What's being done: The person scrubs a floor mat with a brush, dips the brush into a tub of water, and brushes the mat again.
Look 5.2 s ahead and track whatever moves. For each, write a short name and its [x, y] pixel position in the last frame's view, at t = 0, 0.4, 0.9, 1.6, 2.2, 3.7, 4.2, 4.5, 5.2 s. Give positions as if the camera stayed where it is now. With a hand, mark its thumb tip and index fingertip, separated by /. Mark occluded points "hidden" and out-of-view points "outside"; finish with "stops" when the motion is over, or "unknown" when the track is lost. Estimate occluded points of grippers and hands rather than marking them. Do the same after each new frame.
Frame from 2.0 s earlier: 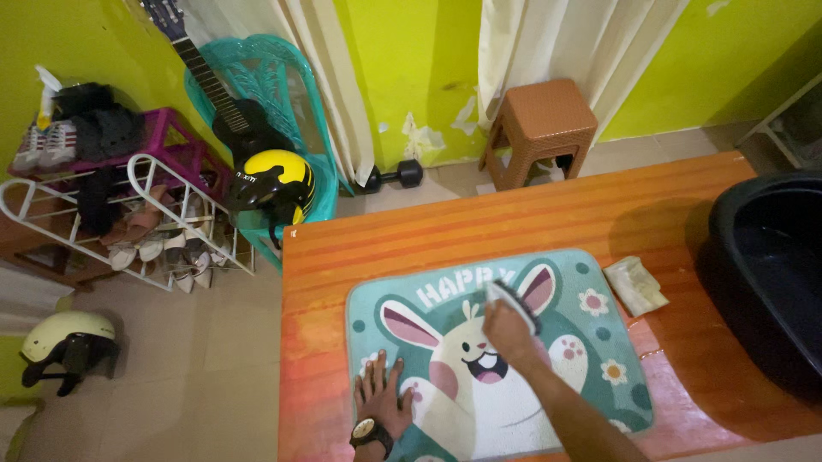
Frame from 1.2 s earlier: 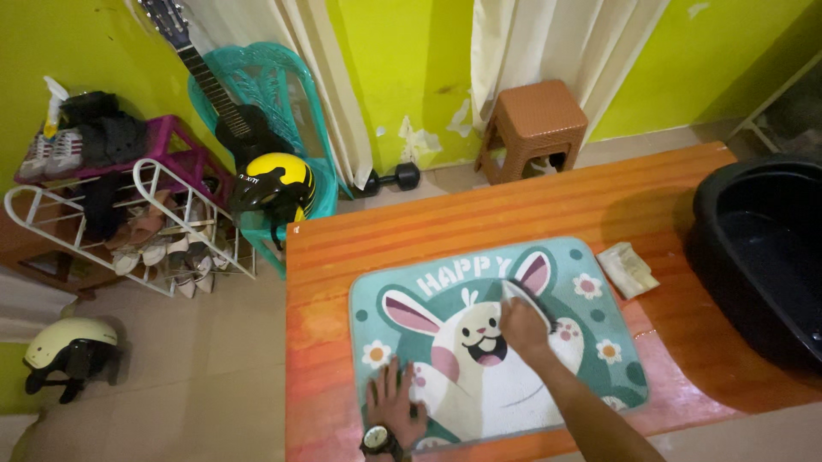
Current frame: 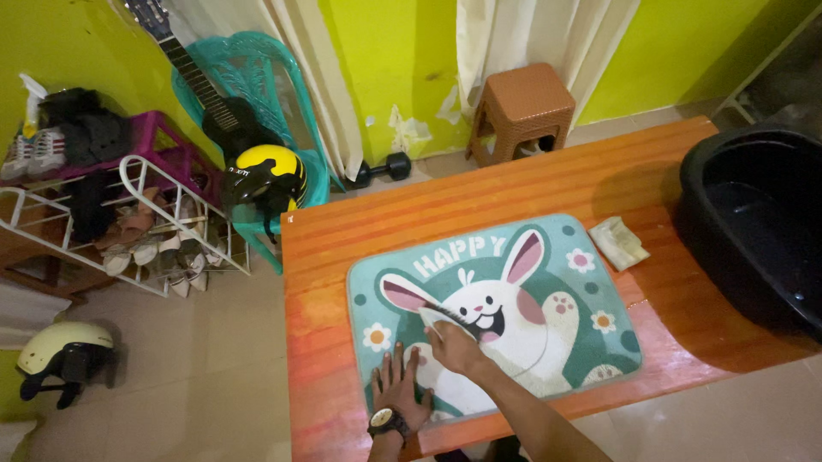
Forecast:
white scrub brush: [444, 322] [527, 291] [452, 336] [490, 338] [551, 328] [568, 360] [484, 402] [547, 372] [495, 400]
left hand: [430, 394]/[415, 347] [430, 393]/[415, 347] [430, 397]/[415, 350] [442, 424]/[424, 382] [440, 437]/[427, 398] outside/[437, 424] outside/[434, 426] stops
right hand: [431, 331]/[436, 335] [503, 292]/[509, 306] [437, 346]/[443, 348] [468, 348]/[472, 347] [526, 331]/[535, 339] [543, 364]/[550, 370] [474, 412]/[482, 419] [525, 381]/[534, 386] [490, 407]/[495, 414]

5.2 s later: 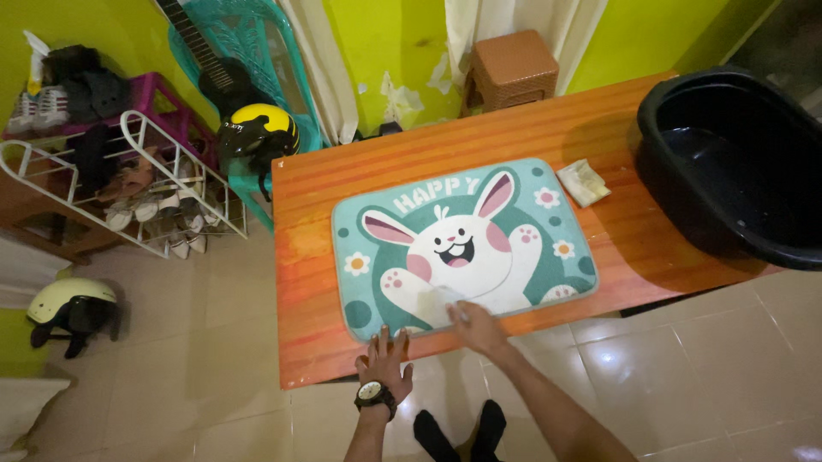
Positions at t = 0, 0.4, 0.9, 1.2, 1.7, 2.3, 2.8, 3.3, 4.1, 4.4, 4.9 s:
white scrub brush: [456, 304] [519, 292] [443, 304] [517, 291] [440, 306] [490, 282] [469, 267] [476, 270] [493, 244] [442, 261] [500, 223]
left hand: [409, 369]/[401, 330] [408, 371]/[403, 330] [403, 373]/[399, 331] [401, 373]/[399, 332] [400, 371]/[399, 329] [403, 363]/[399, 327] [404, 347]/[397, 322] [400, 328]/[391, 297] [403, 321]/[396, 290] [409, 314]/[397, 292] [409, 312]/[396, 291]
right hand: [451, 309]/[456, 317] [498, 290]/[505, 298] [434, 309]/[440, 312] [492, 286]/[500, 297] [429, 312]/[438, 323] [465, 285]/[472, 296] [457, 269]/[464, 281] [453, 274]/[459, 284] [470, 243]/[477, 256] [430, 266]/[437, 278] [480, 223]/[487, 234]

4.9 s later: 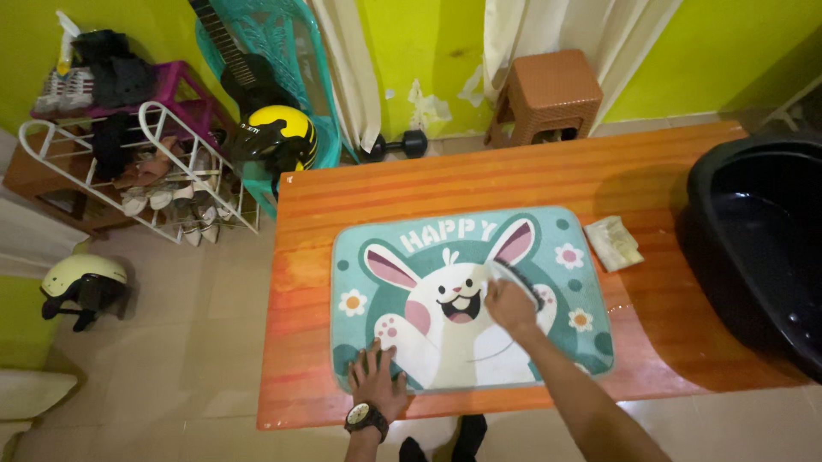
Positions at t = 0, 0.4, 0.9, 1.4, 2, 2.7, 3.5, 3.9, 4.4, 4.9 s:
white scrub brush: [514, 284] [434, 319] [509, 275] [444, 285] [464, 273] [497, 239] [497, 228] [434, 241] [459, 217] [414, 234]
left hand: [403, 377]/[392, 349] [404, 376]/[391, 347] [402, 378]/[389, 344] [393, 353]/[390, 333] [391, 329]/[380, 285] [391, 328]/[382, 280] stops
right hand: [492, 282]/[498, 293] [418, 328]/[429, 339] [485, 275]/[492, 288] [429, 291]/[435, 300] [441, 275]/[448, 290] [476, 237]/[483, 250] [474, 220]/[481, 237] [419, 242]/[426, 256] [436, 216]/[445, 232] [403, 242]/[413, 256]

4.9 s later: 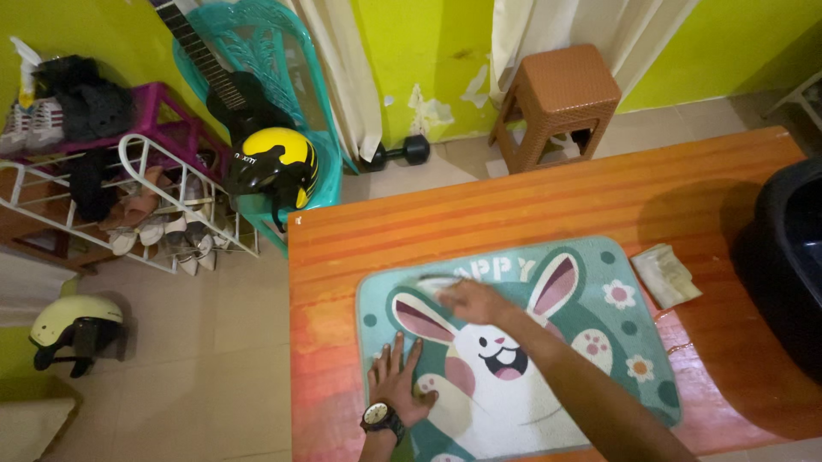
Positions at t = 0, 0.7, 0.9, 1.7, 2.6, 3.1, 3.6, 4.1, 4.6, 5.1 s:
white scrub brush: [450, 286] [460, 320] [500, 272] [489, 289] [515, 313] [521, 374] [531, 394] [543, 349] [539, 399] [544, 438]
left hand: [434, 398]/[416, 339] [434, 399]/[417, 343] [434, 397]/[417, 344] [434, 397]/[419, 350] [449, 442]/[432, 386] [456, 461]/[439, 406] outside/[440, 421] outside/[442, 422] outside/[442, 428] outside/[444, 435]
right hand: [439, 298]/[448, 309] [454, 331]/[464, 338] [477, 289]/[486, 295] [469, 306]/[483, 313] [498, 333]/[505, 341] [516, 397]/[526, 398] [529, 420]/[540, 417] [529, 368]/[546, 375] [535, 424]/[557, 425] outside

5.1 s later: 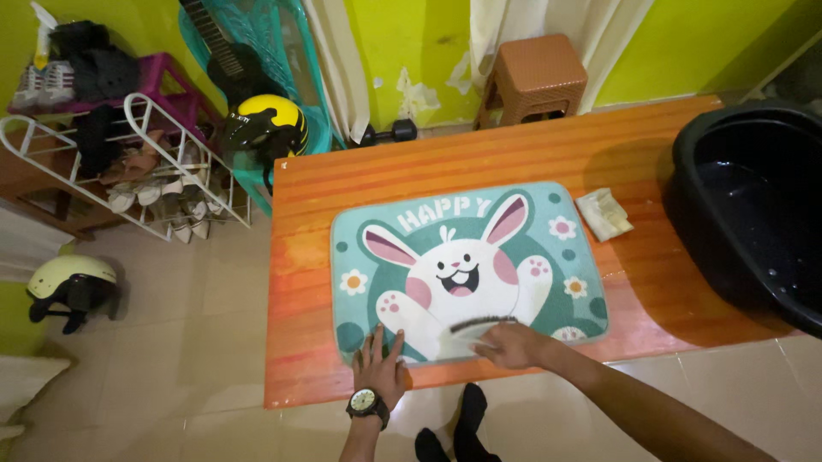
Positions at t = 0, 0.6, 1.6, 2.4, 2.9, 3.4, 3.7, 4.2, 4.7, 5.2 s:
white scrub brush: [483, 330] [475, 317] [450, 357] [556, 348] [590, 327] [664, 283] [707, 254] [767, 213] [722, 236] [724, 242]
left hand: [399, 364]/[399, 331] [395, 384]/[398, 347] [400, 391]/[400, 350] [505, 395]/[512, 371] [557, 362]/[558, 337] [595, 322]/[591, 296] [614, 311]/[612, 279] [667, 282]/[663, 249] [695, 261]/[701, 224] [712, 250]/[718, 215]
right hand: [476, 349]/[491, 353] [464, 333]/[482, 341] [444, 369]/[470, 381] [562, 354]/[550, 341] [604, 328]/[587, 332] [679, 281]/[671, 302] [723, 252]/[712, 273] [784, 204]/[773, 228] [734, 221]/[715, 234] [731, 225]/[715, 240]

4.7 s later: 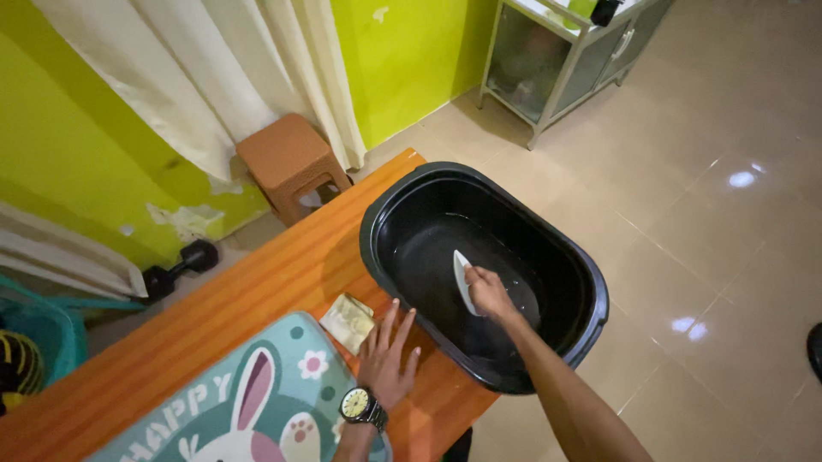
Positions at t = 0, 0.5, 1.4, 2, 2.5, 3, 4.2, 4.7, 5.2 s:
white scrub brush: [466, 282] [480, 279] [480, 239] [451, 268] [452, 262] [471, 280] [372, 319] [305, 352] [229, 397]
left hand: [416, 348]/[409, 308] [432, 326]/[428, 288] [443, 318]/[439, 281] [428, 323]/[421, 288] [430, 330]/[423, 293] [433, 333]/[422, 297] [354, 398]/[344, 364] [296, 435]/[290, 410] outside/[199, 460]
right hand: [468, 267]/[464, 279] [478, 261]/[474, 277] [490, 228]/[491, 247] [452, 255]/[461, 276] [456, 251]/[468, 272] [475, 264]/[493, 286] [371, 312]/[383, 333] [303, 348]/[315, 370] [225, 395]/[245, 414]

